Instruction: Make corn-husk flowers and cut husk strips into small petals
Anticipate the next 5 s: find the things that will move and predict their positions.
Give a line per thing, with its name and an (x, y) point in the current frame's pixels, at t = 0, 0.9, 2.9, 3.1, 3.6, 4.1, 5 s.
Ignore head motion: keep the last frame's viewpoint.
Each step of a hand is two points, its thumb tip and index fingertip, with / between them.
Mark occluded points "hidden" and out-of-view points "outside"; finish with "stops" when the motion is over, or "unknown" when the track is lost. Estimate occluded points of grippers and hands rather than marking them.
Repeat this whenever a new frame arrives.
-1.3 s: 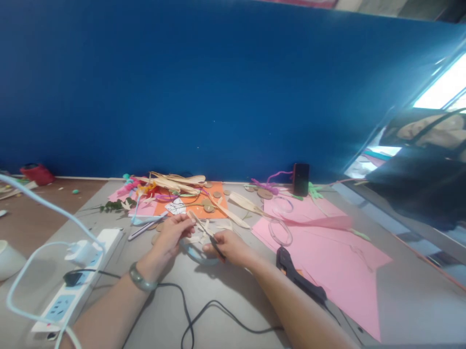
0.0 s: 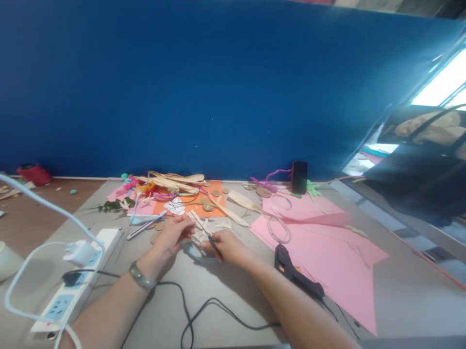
black-handled scissors: (210, 238) (219, 224) (204, 236) (195, 237) (223, 215) (244, 197) (216, 222)
right hand: (202, 244)/(217, 255) (211, 226)/(222, 240) (209, 244)/(204, 238) (205, 243)/(202, 238) (212, 224)/(213, 223) (239, 210)/(241, 209) (202, 232)/(210, 228)

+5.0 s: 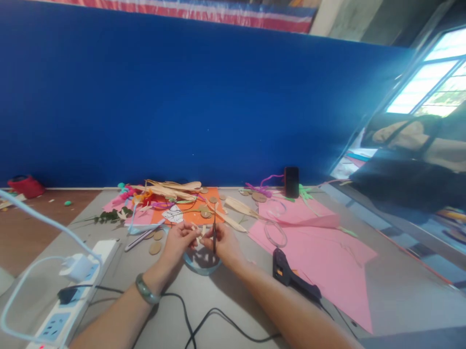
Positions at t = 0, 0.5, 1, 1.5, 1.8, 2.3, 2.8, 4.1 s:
black-handled scissors: (215, 229) (221, 227) (222, 227) (222, 228) (224, 224) (221, 227) (207, 248) (210, 249)
small corn-husk piece: (199, 234) (200, 232) (202, 233) (202, 233) (201, 232) (200, 230) (191, 224) (193, 226)
left hand: (202, 229)/(196, 229) (206, 235)/(203, 235) (206, 239)/(205, 228) (207, 237)/(201, 238) (205, 236)/(201, 240) (200, 230)/(196, 232) (188, 220)/(184, 222) (193, 224)/(187, 226)
right hand: (201, 239)/(209, 235) (204, 238)/(213, 235) (204, 238)/(213, 235) (205, 238)/(213, 236) (207, 236)/(214, 235) (205, 237)/(213, 235) (198, 258)/(211, 257) (199, 255)/(215, 264)

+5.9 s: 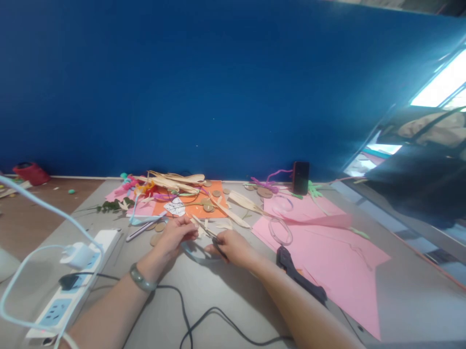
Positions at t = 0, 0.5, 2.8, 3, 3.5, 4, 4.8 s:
black-handled scissors: (213, 239) (218, 221) stops
right hand: (207, 249)/(223, 257) (218, 232)/(223, 235) (220, 232)/(222, 230) (219, 232)/(222, 230) (220, 232)/(223, 230) (220, 232)/(223, 231) (218, 229)/(220, 228)

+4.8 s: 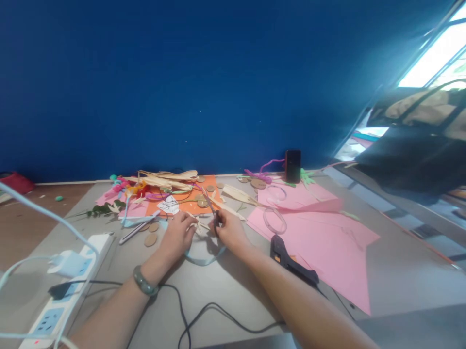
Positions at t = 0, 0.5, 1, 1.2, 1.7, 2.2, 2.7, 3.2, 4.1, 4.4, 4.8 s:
black-handled scissors: (215, 214) (212, 221) (224, 208) (225, 207) (223, 209) (222, 210) (216, 215) (215, 214) (222, 210) stops
left hand: (193, 226)/(199, 223) (192, 232)/(197, 232) (192, 227)/(192, 222) (195, 232)/(197, 230) (182, 222)/(186, 222) (192, 229)/(185, 227) (184, 232)/(183, 237) (181, 233)/(182, 237) (205, 235)/(201, 240) (206, 236)/(204, 241) (206, 236)/(202, 237)
right hand: (212, 224)/(214, 223) (218, 230)/(218, 229) (233, 215)/(232, 211) (232, 214)/(234, 211) (229, 216)/(228, 212) (228, 218)/(228, 213) (221, 224)/(220, 220) (219, 225)/(220, 224) (205, 227)/(214, 225) stops

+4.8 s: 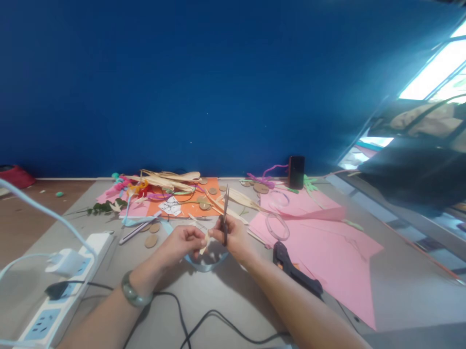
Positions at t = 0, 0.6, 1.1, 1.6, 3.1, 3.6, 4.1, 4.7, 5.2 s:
black-handled scissors: (225, 216) (209, 240) (208, 239) (208, 239) (213, 241) (208, 242) stops
small corn-husk piece: (205, 244) (193, 222) (192, 221) (192, 223) (197, 224) (193, 223) stops
left hand: (209, 240)/(204, 241) (193, 220)/(194, 225) (192, 221)/(190, 228) (192, 221)/(190, 228) (199, 224)/(198, 227) (195, 222)/(195, 229) stops
right hand: (207, 229)/(217, 229) (199, 249)/(208, 253) (199, 248)/(212, 254) (199, 248)/(212, 255) (203, 254)/(214, 253) (201, 255)/(212, 258) (200, 257)/(211, 259) stops

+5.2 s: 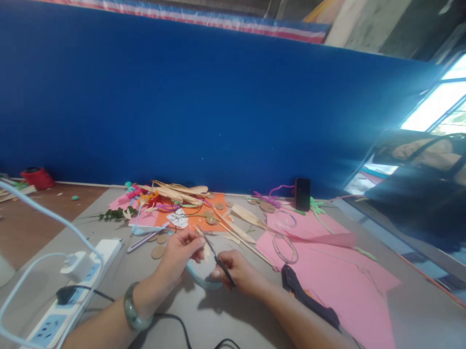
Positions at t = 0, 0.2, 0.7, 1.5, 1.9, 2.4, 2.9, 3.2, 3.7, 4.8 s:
black-handled scissors: (217, 259) (217, 259) (219, 257) (242, 239) (237, 242) (226, 254) (219, 259) stops
small corn-husk piece: (201, 236) (201, 236) (201, 236) (217, 266) (215, 266) (212, 253) (206, 240) (205, 239) stops
left hand: (206, 238)/(202, 243) (206, 238)/(202, 244) (206, 239)/(202, 244) (221, 256)/(222, 240) (219, 257)/(214, 260) (213, 246)/(209, 250) (207, 240)/(205, 243) stops
right hand: (209, 274)/(221, 278) (210, 274)/(223, 278) (212, 271)/(226, 275) (224, 256)/(231, 248) (218, 258)/(225, 251) (213, 264)/(220, 261) (209, 274)/(219, 274) (209, 274)/(220, 275) (207, 274)/(220, 276) (210, 271)/(228, 275)

